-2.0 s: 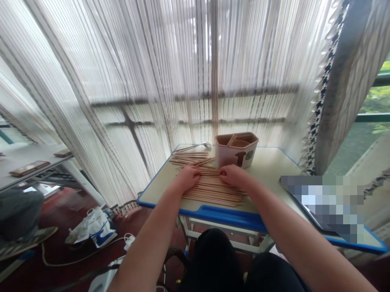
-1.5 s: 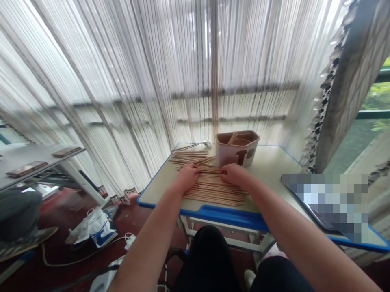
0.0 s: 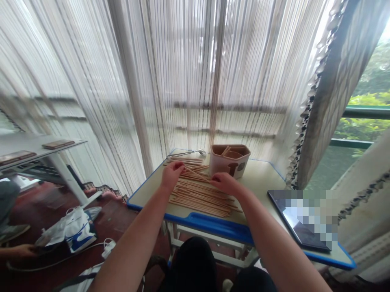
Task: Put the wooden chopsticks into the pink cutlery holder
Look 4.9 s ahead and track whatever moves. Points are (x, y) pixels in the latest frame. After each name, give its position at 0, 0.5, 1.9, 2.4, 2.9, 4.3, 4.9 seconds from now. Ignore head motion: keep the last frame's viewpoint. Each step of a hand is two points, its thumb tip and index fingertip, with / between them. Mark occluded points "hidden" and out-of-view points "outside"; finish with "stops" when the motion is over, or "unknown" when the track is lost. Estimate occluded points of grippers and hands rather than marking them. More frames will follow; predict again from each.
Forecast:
wooden chopstick: (197, 174) (198, 173) (216, 133) (218, 136) (219, 138) (229, 150) (226, 148)
left hand: (185, 166)/(183, 163) (185, 163)/(184, 161) (217, 120)/(218, 117) (219, 119)/(218, 116) (224, 127)/(222, 125) (229, 148)/(230, 148) (224, 150)/(228, 150)
right hand: (211, 182)/(212, 185) (210, 182)/(210, 185) (222, 155)/(222, 161) (218, 142)/(217, 144) (219, 147)/(219, 150) (241, 157)/(237, 153) (239, 158)/(239, 159)

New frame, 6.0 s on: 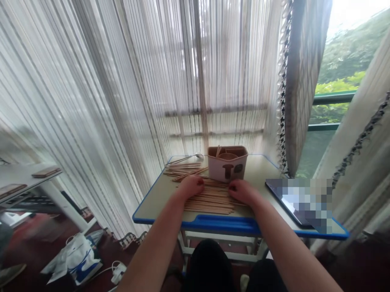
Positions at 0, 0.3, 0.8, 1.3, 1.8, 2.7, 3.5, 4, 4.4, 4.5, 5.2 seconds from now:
wooden chopstick: hidden (216, 185) (211, 177) (210, 178) (213, 181) (209, 135) (211, 144) (211, 141) (212, 145) (212, 145) (218, 151)
left hand: (204, 186)/(205, 186) (203, 187)/(203, 187) (195, 169)/(192, 166) (194, 167)/(193, 165) (202, 172)/(203, 170) (208, 126)/(211, 127) (212, 134)/(211, 134) (214, 137)/(211, 136) (213, 144)/(212, 143) (213, 145)/(212, 144) (215, 153)/(216, 155)
right hand: (230, 190)/(229, 191) (230, 189)/(229, 190) (230, 183)/(229, 184) (227, 186)/(226, 187) (225, 190)/(224, 191) (228, 185)/(225, 183) (222, 142)/(220, 143) (212, 144)/(213, 148) (221, 145)/(216, 145) (223, 145)/(218, 144) (226, 147)/(223, 148)

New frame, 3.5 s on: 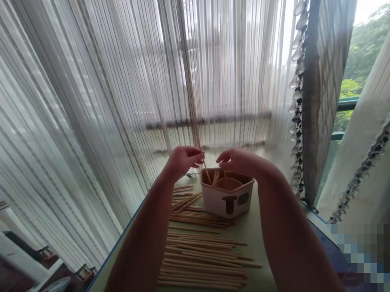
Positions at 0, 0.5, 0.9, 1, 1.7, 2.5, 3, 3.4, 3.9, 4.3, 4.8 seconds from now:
wooden chopstick: (205, 168) (205, 161) (206, 168) (206, 168) (214, 175) (215, 176) (216, 175) (218, 174) (218, 173) (219, 173) (217, 176)
left hand: (206, 154)/(204, 153) (208, 158)/(205, 155) (208, 166)/(206, 165) (208, 168)/(207, 167) (211, 178)/(212, 180) (215, 178)/(216, 180) (216, 184)/(214, 184) (215, 178)/(213, 182) (218, 178)/(211, 181) (216, 181)/(213, 182) (212, 186)/(207, 180)
right hand: (220, 164)/(217, 164) (207, 166)/(207, 170) (218, 166)/(212, 164) (220, 165)/(214, 163) (226, 171)/(221, 169) (221, 177)/(220, 179) (221, 181)/(219, 180) (227, 175)/(222, 174) (226, 176)/(221, 176) (228, 176)/(221, 176) (232, 175)/(226, 172)

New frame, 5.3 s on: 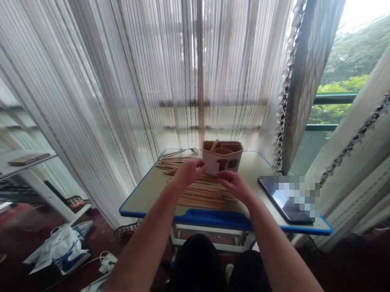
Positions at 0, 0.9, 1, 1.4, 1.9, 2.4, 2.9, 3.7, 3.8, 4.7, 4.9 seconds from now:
wooden chopstick: hidden (213, 186) (213, 187) (217, 178) (214, 184) (215, 180) (210, 175) (211, 165) (210, 157) (210, 128) (211, 130)
left hand: (207, 167)/(206, 168) (209, 191)/(209, 190) (209, 190)/(208, 190) (206, 179)/(205, 179) (205, 186)/(206, 185) (205, 178)/(206, 178) (195, 163)/(191, 155) (206, 158)/(206, 157) (209, 150)/(208, 149) (211, 114)/(208, 114) (212, 117)/(210, 116)
right hand: (222, 179)/(217, 177) (221, 191)/(220, 192) (221, 191)/(220, 192) (232, 179)/(228, 178) (225, 189)/(221, 188) (224, 183)/(222, 183) (224, 184)/(221, 185) (223, 181)/(220, 180) (220, 176)/(217, 176) (211, 138)/(211, 140) (212, 139)/(212, 142)

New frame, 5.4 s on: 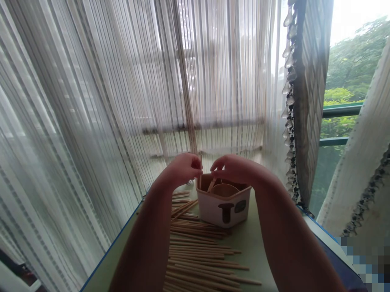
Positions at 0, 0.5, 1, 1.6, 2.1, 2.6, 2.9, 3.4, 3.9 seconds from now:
wooden chopstick: (200, 172) (208, 175) (212, 167) (215, 152) (205, 155) (205, 171) (210, 180) (213, 176) (213, 171)
left hand: (202, 173)/(203, 173) (209, 178)/(210, 179) (209, 174)/(211, 172) (190, 161)/(190, 161) (190, 140)/(187, 137) (204, 156)/(203, 156) (210, 176)/(209, 176) (209, 177)/(216, 178) (206, 172)/(209, 173)
right hand: (213, 174)/(212, 175) (213, 160)/(210, 160) (223, 148)/(221, 148) (242, 144)/(241, 143) (225, 176)/(225, 176) (225, 176)/(221, 170) (223, 174)/(219, 168) stops

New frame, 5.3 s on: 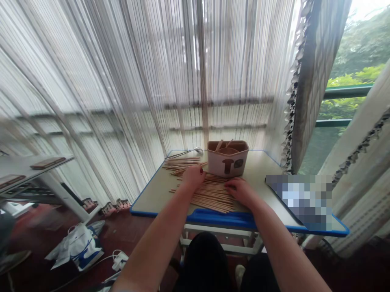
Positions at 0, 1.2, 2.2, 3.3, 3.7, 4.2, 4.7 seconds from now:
wooden chopstick: (214, 178) (226, 169) (224, 172) (231, 155) (238, 151) (208, 118) (211, 134)
left hand: (204, 172)/(202, 173) (205, 165)/(204, 169) (206, 162)/(205, 158) (222, 134)/(221, 131) (239, 130)/(239, 126) (199, 102)/(194, 96) (212, 117)/(209, 114)
right hand: (227, 187)/(224, 186) (251, 169)/(247, 170) (242, 180)/(239, 180) (242, 173)/(238, 172) (242, 170)/(237, 170) (216, 129)/(213, 130) (216, 139)/(215, 141)

